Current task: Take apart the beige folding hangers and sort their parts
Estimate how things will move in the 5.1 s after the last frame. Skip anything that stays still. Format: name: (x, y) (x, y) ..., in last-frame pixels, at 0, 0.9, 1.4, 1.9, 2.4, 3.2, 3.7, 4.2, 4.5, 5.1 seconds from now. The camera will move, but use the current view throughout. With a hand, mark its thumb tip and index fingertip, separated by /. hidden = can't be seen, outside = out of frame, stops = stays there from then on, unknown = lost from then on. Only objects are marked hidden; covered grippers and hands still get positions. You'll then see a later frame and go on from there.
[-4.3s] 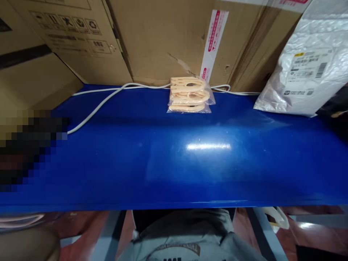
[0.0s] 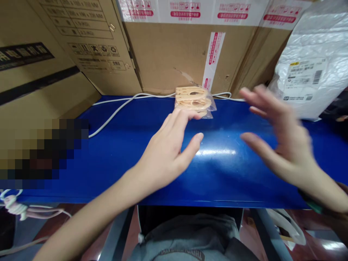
clear plastic bag: (195, 98) (195, 98) (195, 98) (195, 98) (195, 98) (195, 98) (195, 95) (197, 98) (199, 93) (178, 138)
bunch of beige folding hangers: (192, 97) (192, 97) (192, 97) (192, 97) (192, 97) (192, 97) (194, 95) (194, 98) (197, 93) (197, 138)
left hand: (201, 135)/(204, 121) (195, 144)/(196, 121) (193, 146)/(193, 126) unknown

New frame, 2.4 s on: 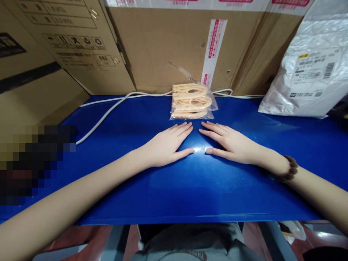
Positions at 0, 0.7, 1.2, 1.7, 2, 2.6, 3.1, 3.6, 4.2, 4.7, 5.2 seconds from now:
clear plastic bag: (194, 96) (194, 96) (195, 94) (197, 96) (198, 91) (177, 143) (120, 80) (287, 186) (322, 151) (319, 136) (319, 136)
clear plastic bag: (192, 115) (192, 115) (192, 115) (192, 115) (192, 115) (192, 115) (192, 115) (192, 115) (192, 106) (192, 105) hidden
bunch of beige folding hangers: (191, 96) (191, 96) (194, 94) (193, 96) (196, 90) (198, 145) (199, 161) stops
bunch of beige folding hangers: (190, 115) (190, 115) (190, 115) (190, 115) (190, 115) (190, 115) (190, 115) (190, 115) (190, 105) (189, 104) hidden

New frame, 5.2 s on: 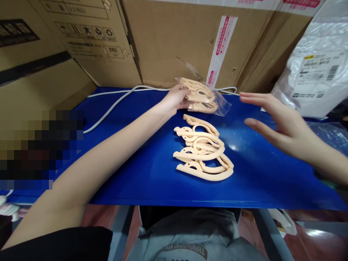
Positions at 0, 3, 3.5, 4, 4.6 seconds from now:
clear plastic bag: hidden (313, 141) (310, 98) stops
beige folding hanger: hidden (202, 133) (202, 133) (207, 126) (233, 77)
right hand: (246, 121)/(235, 100) (297, 111)/(308, 119) (244, 108)/(238, 107) (199, 107)/(200, 113) (223, 53)/(225, 59)

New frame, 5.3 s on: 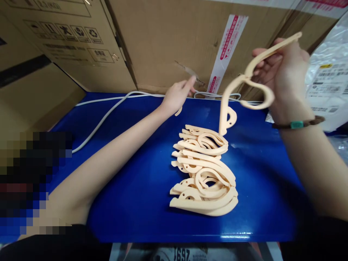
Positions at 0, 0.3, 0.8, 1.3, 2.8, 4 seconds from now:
beige folding hanger: (247, 78) (216, 80) (204, 89) (209, 90) (215, 83) (207, 98)
left hand: (194, 80)/(194, 93) (212, 88)/(211, 91) (207, 104)/(209, 94) (203, 108)/(207, 99) (213, 81)/(206, 96) (209, 87)/(209, 99)
right hand: (278, 48)/(272, 41) (243, 73)/(260, 61) (222, 91)/(228, 91) unknown

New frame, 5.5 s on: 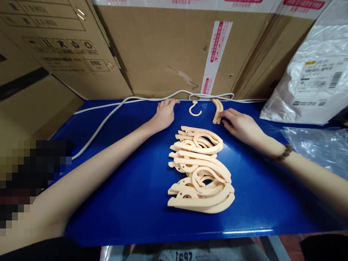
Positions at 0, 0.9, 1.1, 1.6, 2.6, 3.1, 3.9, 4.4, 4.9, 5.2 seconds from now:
beige folding hanger: (200, 141) (203, 129) (215, 114) (232, 107) (199, 87) (192, 101) (200, 112) (198, 111) (198, 100) (199, 97)
curved beige hanger arm: hidden hidden hidden hidden hidden hidden (230, 110) (223, 112) stops
left hand: (171, 111)/(180, 103) (192, 119)/(194, 115) (194, 92)/(197, 93) (210, 65)/(203, 86) (198, 95)/(204, 100) (198, 108)/(201, 104) (194, 114)/(199, 113) (193, 115)/(197, 113) (199, 106)/(199, 102) (203, 104)/(199, 101)
right hand: (224, 121)/(218, 118) (205, 120)/(201, 121) (214, 93)/(210, 93) (214, 79)/(215, 81) (233, 73)/(241, 68) (202, 97)/(199, 94) (225, 97)/(229, 96) (211, 110)/(222, 106) (211, 112)/(221, 107) (212, 112)/(219, 111)

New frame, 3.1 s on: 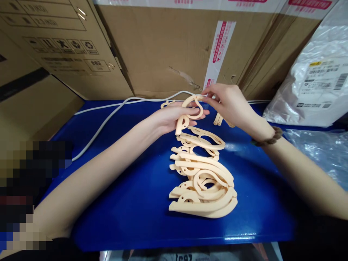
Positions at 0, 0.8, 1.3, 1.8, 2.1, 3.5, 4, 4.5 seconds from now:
beige folding hanger: (194, 103) (202, 113) (199, 112) (199, 101) (201, 99) (208, 92) (236, 94) (222, 91)
beige hanger hook: hidden hidden hidden hidden hidden (202, 111) (193, 111) (190, 111)
curved beige hanger arm: hidden (233, 112) (226, 115) stops
left hand: (200, 109)/(203, 106) (196, 115)/(201, 115) (194, 117)/(198, 115) (200, 108)/(200, 103) (205, 105)/(201, 103) (200, 87)/(197, 102) (196, 106)/(194, 113) (200, 90)/(197, 108)
right hand: (204, 98)/(201, 96) (227, 99)/(231, 97) (212, 111)/(224, 107) (213, 113)/(223, 109) (213, 113)/(221, 112) (214, 95)/(215, 99) (224, 86)/(218, 93) (235, 70)/(238, 66)

